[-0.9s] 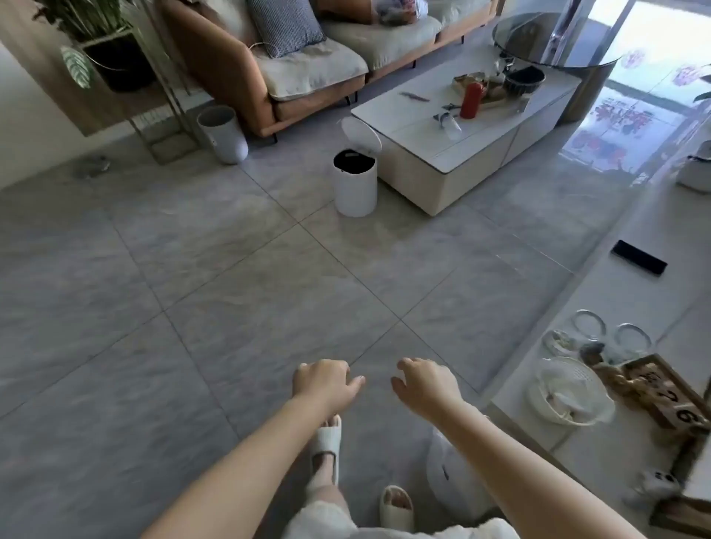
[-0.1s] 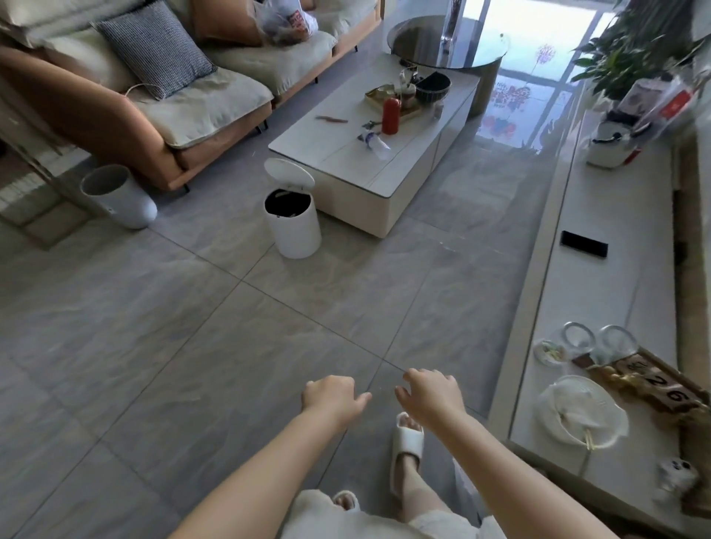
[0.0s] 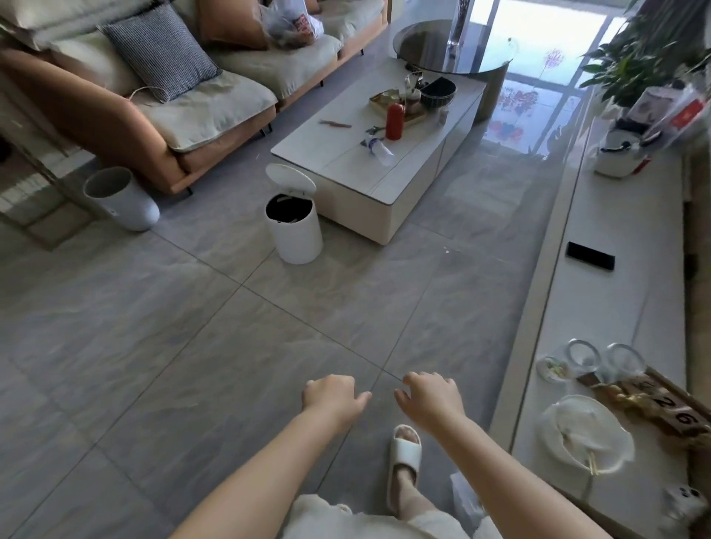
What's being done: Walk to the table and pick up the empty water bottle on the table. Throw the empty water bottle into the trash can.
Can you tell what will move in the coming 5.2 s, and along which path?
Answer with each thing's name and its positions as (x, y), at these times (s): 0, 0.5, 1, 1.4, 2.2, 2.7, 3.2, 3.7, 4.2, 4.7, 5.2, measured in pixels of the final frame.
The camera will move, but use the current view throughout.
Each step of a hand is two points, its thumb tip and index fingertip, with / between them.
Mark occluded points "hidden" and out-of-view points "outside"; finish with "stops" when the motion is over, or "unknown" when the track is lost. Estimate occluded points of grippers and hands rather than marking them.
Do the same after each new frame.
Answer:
clear plastic water bottle with blue label: (380, 151) (380, 151) (380, 151) (380, 151) (380, 151) (380, 151) (380, 151) (380, 151) (380, 151) (380, 151) (377, 137)
left hand: (368, 390)/(348, 391) (404, 307)/(384, 316) (400, 242)/(385, 251) (395, 209)/(382, 218) (428, 150)/(417, 162) (409, 126)/(400, 138) (391, 108)/(384, 120) (391, 102)/(387, 114) (377, 125)/(371, 132) (375, 154)/(369, 161) (375, 141)/(370, 150)
right hand: (399, 386)/(406, 382) (433, 306)/(439, 310) (434, 243)/(441, 249) (428, 209)/(434, 216) (450, 150)/(454, 157) (434, 124)/(439, 132) (417, 100)/(420, 107) (406, 95)/(405, 102) (389, 126)/(388, 129) (375, 148)/(382, 145) (380, 134)/(380, 134)

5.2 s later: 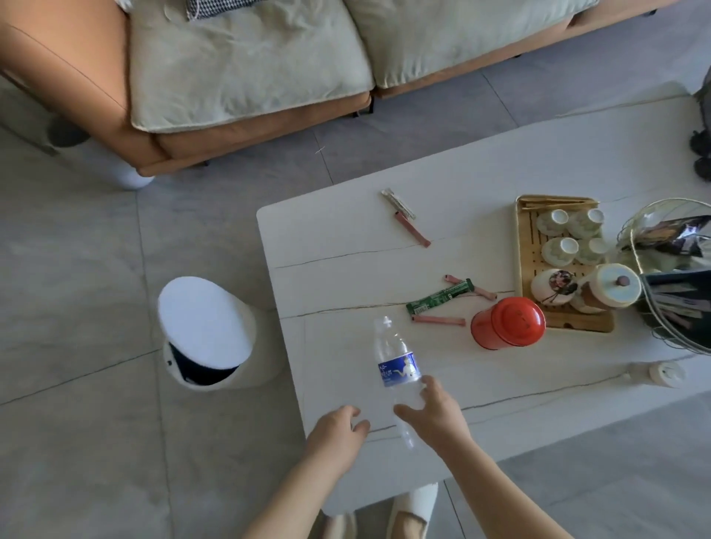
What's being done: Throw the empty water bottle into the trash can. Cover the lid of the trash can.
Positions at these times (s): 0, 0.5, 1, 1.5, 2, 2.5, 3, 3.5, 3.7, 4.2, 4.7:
clear plastic water bottle with blue label: (401, 381) (255, 476) outside outside (48, 440) (125, 376) (142, 332) (142, 332) hidden hidden hidden
white round trash can lid: (206, 322) (206, 322) (206, 322) (206, 322) (206, 322) (206, 322) (206, 322) (206, 322) (203, 319) (210, 336) (231, 342)
left hand: (366, 416)/(356, 406) outside outside outside outside (45, 423)/(60, 423) (71, 412)/(81, 414) (104, 354)/(127, 342) (124, 327)/(147, 308) (122, 345)/(151, 335) (132, 374)/(164, 352)
right hand: (396, 405)/(417, 377) outside/(282, 463) outside outside (36, 430)/(72, 444) (122, 366)/(140, 387) (157, 360)/(187, 368) (131, 361)/(145, 353) (148, 352)/(160, 339) (147, 377)/(155, 360) (167, 401)/(174, 364)

